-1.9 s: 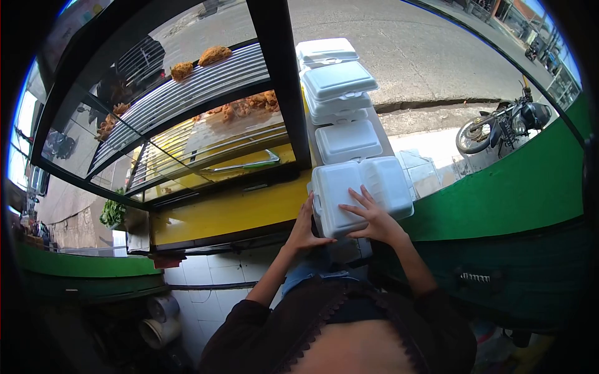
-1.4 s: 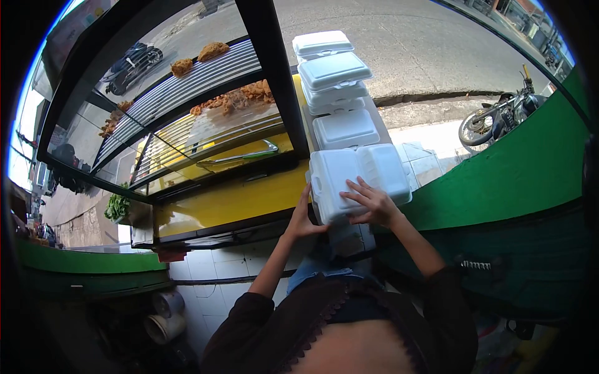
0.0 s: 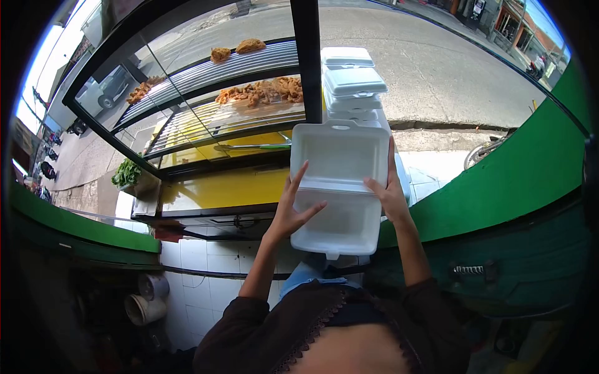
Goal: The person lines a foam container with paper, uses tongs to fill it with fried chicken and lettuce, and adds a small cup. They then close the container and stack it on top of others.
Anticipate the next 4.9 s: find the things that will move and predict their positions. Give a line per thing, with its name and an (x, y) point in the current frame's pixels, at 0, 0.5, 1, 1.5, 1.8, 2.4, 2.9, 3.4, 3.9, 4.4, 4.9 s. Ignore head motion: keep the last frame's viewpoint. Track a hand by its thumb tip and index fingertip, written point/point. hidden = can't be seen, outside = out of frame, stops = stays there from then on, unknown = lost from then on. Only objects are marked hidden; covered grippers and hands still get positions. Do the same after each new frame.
white foam clamshell container: (338, 189) (228, 247) (137, 264) (114, 234) (112, 224) (112, 219) (125, 212) (179, 200) (199, 195) (191, 193) (190, 193)
brown paper liner sheet: hidden (145, 205) (145, 205) (148, 202) (146, 201) (131, 191) (150, 189) (172, 179) (196, 201) (196, 211) (197, 212)
left hand: (324, 207)/(306, 163) (221, 258)/(187, 242) (136, 277)/(121, 276) (112, 244)/(101, 246) (110, 234)/(100, 237) (109, 229)/(100, 228) (122, 224)/(112, 221) (171, 204)/(162, 188) (181, 194)/(182, 182) (168, 191)/(176, 181) (173, 195)/(174, 183)
right hand: (367, 178)/(391, 139) (254, 252)/(248, 229) (157, 243)/(154, 235) (148, 214)/(147, 207) (146, 208)/(147, 205) (129, 180)/(132, 181) (150, 179)/(154, 180) (172, 197)/(172, 198) (212, 221)/(205, 220) (218, 219)/(212, 219) (218, 222)/(213, 223)

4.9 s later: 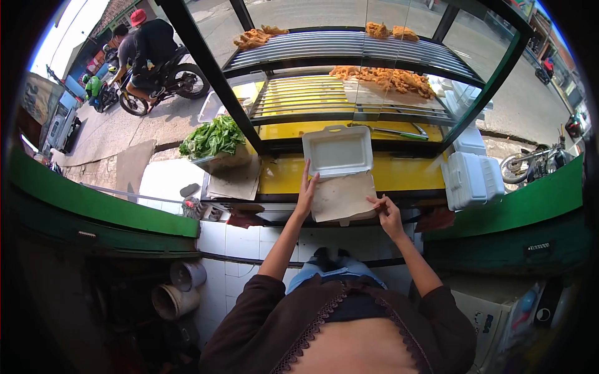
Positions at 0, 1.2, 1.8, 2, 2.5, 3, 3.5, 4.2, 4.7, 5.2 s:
white foam clamshell container: (341, 173) (343, 173) (346, 170) (348, 168) (350, 166) (351, 167) (350, 166) (354, 168) (387, 171) (391, 169)
brown paper liner sheet: (343, 196) (344, 192) (341, 190) (339, 187) (342, 182) (344, 184) (345, 183) (359, 185) (397, 187) (403, 187)
left hand: (317, 174)/(309, 159) (359, 208)/(353, 193) (324, 193)/(316, 178) (321, 190)/(317, 176) (322, 171)/(317, 167) (322, 190)/(310, 170) (349, 201)/(353, 188) (362, 202)/(366, 187) (398, 204)/(396, 188) (402, 204)/(401, 186)
right hand: (378, 208)/(377, 208) (363, 198)/(364, 193) (362, 201)/(360, 180) (360, 197)/(361, 178) (331, 199)/(329, 183) (332, 198)/(329, 185) (371, 183)/(368, 174) (372, 178)/(375, 174) (405, 188)/(407, 177) (471, 105)/(475, 97)

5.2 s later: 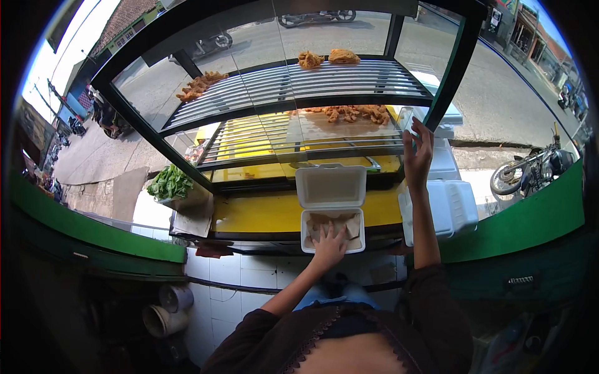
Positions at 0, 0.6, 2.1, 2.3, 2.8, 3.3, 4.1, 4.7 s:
metal tongs with green handle: (351, 165) (351, 165) (351, 165) (351, 167) (361, 178) (371, 192) (385, 191) (379, 120)
sliding glass door pane: (344, 101) (312, 98) (223, 111) stops
right hand: (407, 132)/(413, 120) (368, 134)/(375, 122) (342, 177)/(341, 171) (356, 172)/(361, 158) (360, 196)/(368, 187) (359, 211)/(373, 196) (387, 215)/(397, 202) (376, 122)/(375, 117)

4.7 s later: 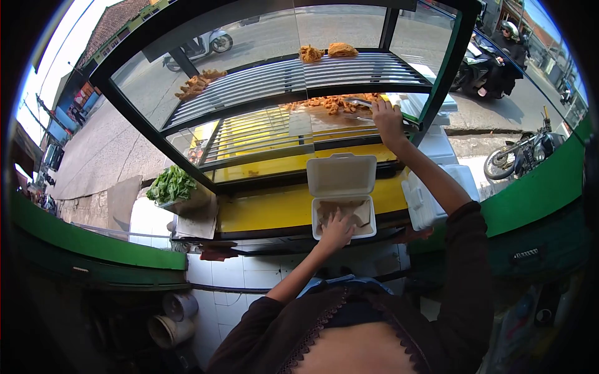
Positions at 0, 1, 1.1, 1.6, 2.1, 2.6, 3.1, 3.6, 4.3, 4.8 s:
white foam clamshell container: (343, 196) (340, 198) (340, 198) (343, 198) (339, 195) (339, 194) (337, 194) (323, 196) (330, 193) (331, 194)
brown paper liner sheet: (343, 216) (345, 219) (346, 219) (345, 219) (345, 215) (344, 209) (341, 210) (330, 215) (338, 211) (338, 211)
metal tongs with green handle: (378, 110) (365, 113) (367, 116) (381, 190) (373, 223) (371, 220) (373, 213) (389, 184) (330, 112) (314, 111)
clump of fried chicken pieces: hidden (328, 102) (325, 103) (340, 173) (329, 219) (326, 224) (321, 223) (309, 225) (318, 222) (318, 223)
left hand: (354, 228)/(350, 214) (334, 224)/(339, 209) (329, 223)/(336, 209) (318, 213)/(324, 198) (311, 208)/(303, 190) (310, 198)/(313, 193) (307, 197)/(307, 192) (295, 202)/(297, 197) (303, 199)/(305, 195) (303, 199)/(305, 196)
right hand: (378, 111)/(378, 106) (371, 115)/(364, 103) (375, 126)/(367, 110) (398, 207)/(395, 188) (385, 235)/(378, 219) (384, 225)/(373, 215) (384, 216)/(371, 209) (401, 205)/(404, 173) (323, 121)/(335, 102) (304, 107)/(308, 90)

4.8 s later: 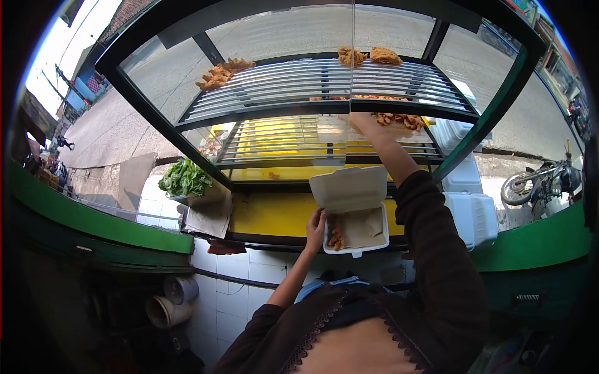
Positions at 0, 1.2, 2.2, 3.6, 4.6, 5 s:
metal tongs with green handle: (346, 118) (373, 119) (413, 152) (429, 161) (389, 226) (396, 232)
clump of fried chicken pieces: hidden hidden (381, 128) (395, 137) (344, 230) (346, 236)
right hand: (336, 112)/(342, 93) (362, 117)/(363, 103) (412, 165)/(418, 148) (429, 171)/(433, 155) (401, 234)/(393, 221) (409, 243)/(400, 224)

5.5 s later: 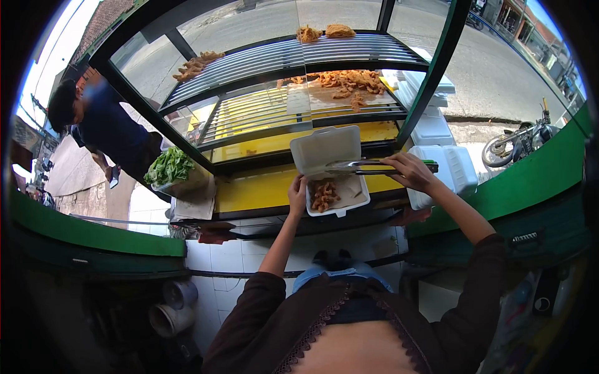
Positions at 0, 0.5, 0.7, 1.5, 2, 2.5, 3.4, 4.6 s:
white foam clamshell container: (331, 172) (331, 172) (332, 172) (281, 205) (206, 246) (171, 236) (151, 216) (153, 207)
brown paper liner sheet: (343, 192) (342, 191) (342, 190) (303, 217) (225, 251) (187, 247) (164, 225) (160, 219)
metal tongs with green handle: (379, 167) (381, 116) (383, 108) (345, 159) (213, 190) (165, 167) (162, 160) (171, 210)
clump of fried chicken pieces: (319, 203) (320, 203) (320, 203) (286, 243) (218, 276) (180, 268) (156, 245) (156, 236)
clump of fried chicken pieces: (327, 192) (327, 192) (327, 192) (288, 227) (216, 264) (180, 256) (157, 234) (155, 226)
green lettuce leaf: hidden hidden hidden hidden hidden (147, 180) (141, 167) (147, 220)
left hand: (304, 177)/(306, 174) (303, 177)/(306, 175) (304, 178)/(305, 175) (257, 224)/(257, 219) (188, 267)/(191, 263) (158, 255)/(162, 252) (138, 232)/(141, 229) (138, 219)/(140, 215)
right hand: (393, 177)/(383, 159) (388, 130)/(397, 112) (387, 122)/(394, 105) (365, 179)/(365, 159) (234, 201)/(227, 177) (172, 170)/(160, 154) (174, 164)/(162, 154) (178, 210)/(169, 205)

